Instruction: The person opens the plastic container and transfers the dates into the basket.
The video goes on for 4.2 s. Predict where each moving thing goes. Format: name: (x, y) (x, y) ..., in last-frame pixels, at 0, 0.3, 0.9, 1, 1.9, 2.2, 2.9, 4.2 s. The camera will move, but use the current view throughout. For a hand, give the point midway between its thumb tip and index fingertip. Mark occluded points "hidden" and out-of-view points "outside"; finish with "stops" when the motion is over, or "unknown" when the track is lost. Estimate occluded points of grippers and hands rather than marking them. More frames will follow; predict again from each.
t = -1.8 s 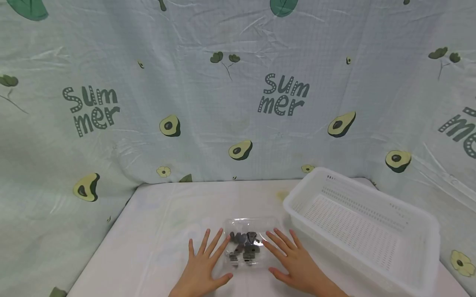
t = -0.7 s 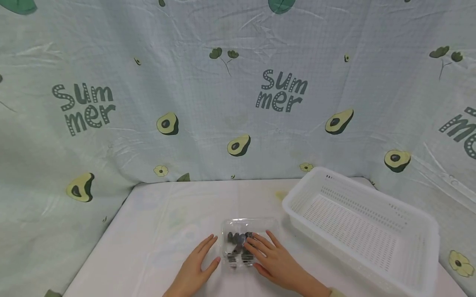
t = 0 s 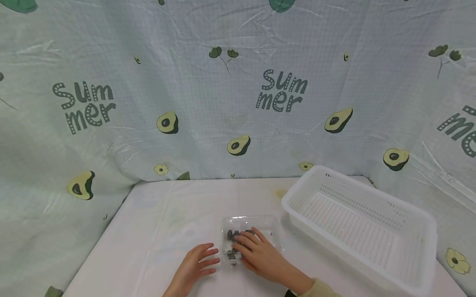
left hand: (208, 243) (212, 247) (217, 249) (217, 249) (220, 251) stops
right hand: (233, 252) (230, 254) (225, 256) (223, 256) (222, 260) (224, 263) (225, 262) (223, 254)

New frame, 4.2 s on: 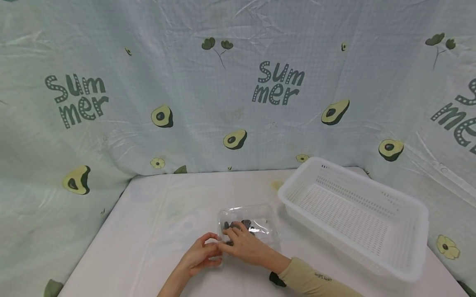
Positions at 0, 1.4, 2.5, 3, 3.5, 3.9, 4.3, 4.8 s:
right hand: (220, 245) (261, 244) (272, 243) stops

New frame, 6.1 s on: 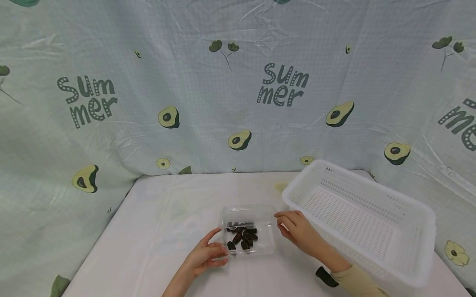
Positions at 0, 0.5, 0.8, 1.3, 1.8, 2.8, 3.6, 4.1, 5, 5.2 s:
left hand: (220, 236) (221, 237) (221, 237) (221, 237) (220, 235) (220, 235) (221, 236) (222, 235) (230, 229) (237, 230)
right hand: (275, 225) (273, 209) (274, 201) (273, 189) (277, 179) (277, 176) (278, 184) (269, 200) (255, 226) (254, 226)

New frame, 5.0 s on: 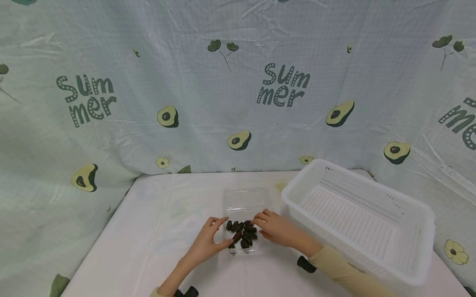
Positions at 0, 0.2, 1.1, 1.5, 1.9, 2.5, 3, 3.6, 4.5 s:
dark brown date: (248, 223) (248, 223) (248, 223) (248, 225) (249, 225) (251, 224) hidden hidden (276, 222)
left hand: (228, 229) (234, 231) (238, 232) stops
right hand: (253, 227) (252, 227) (245, 226) (246, 226) (250, 225) (252, 225) (252, 225) (255, 223) (280, 224)

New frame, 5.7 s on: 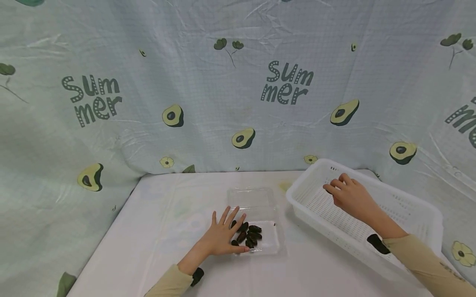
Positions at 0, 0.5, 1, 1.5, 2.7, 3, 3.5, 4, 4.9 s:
right hand: (326, 190) (329, 182) (323, 184) (323, 184) (323, 184) (320, 182) (313, 178) (304, 180) (277, 201)

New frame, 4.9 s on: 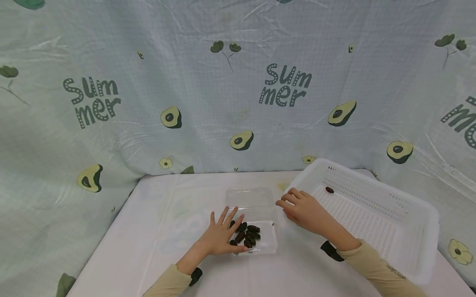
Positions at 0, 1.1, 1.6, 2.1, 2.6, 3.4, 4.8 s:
right hand: (278, 206) (254, 227) (251, 228) (250, 229) (251, 230) (253, 231) (268, 223)

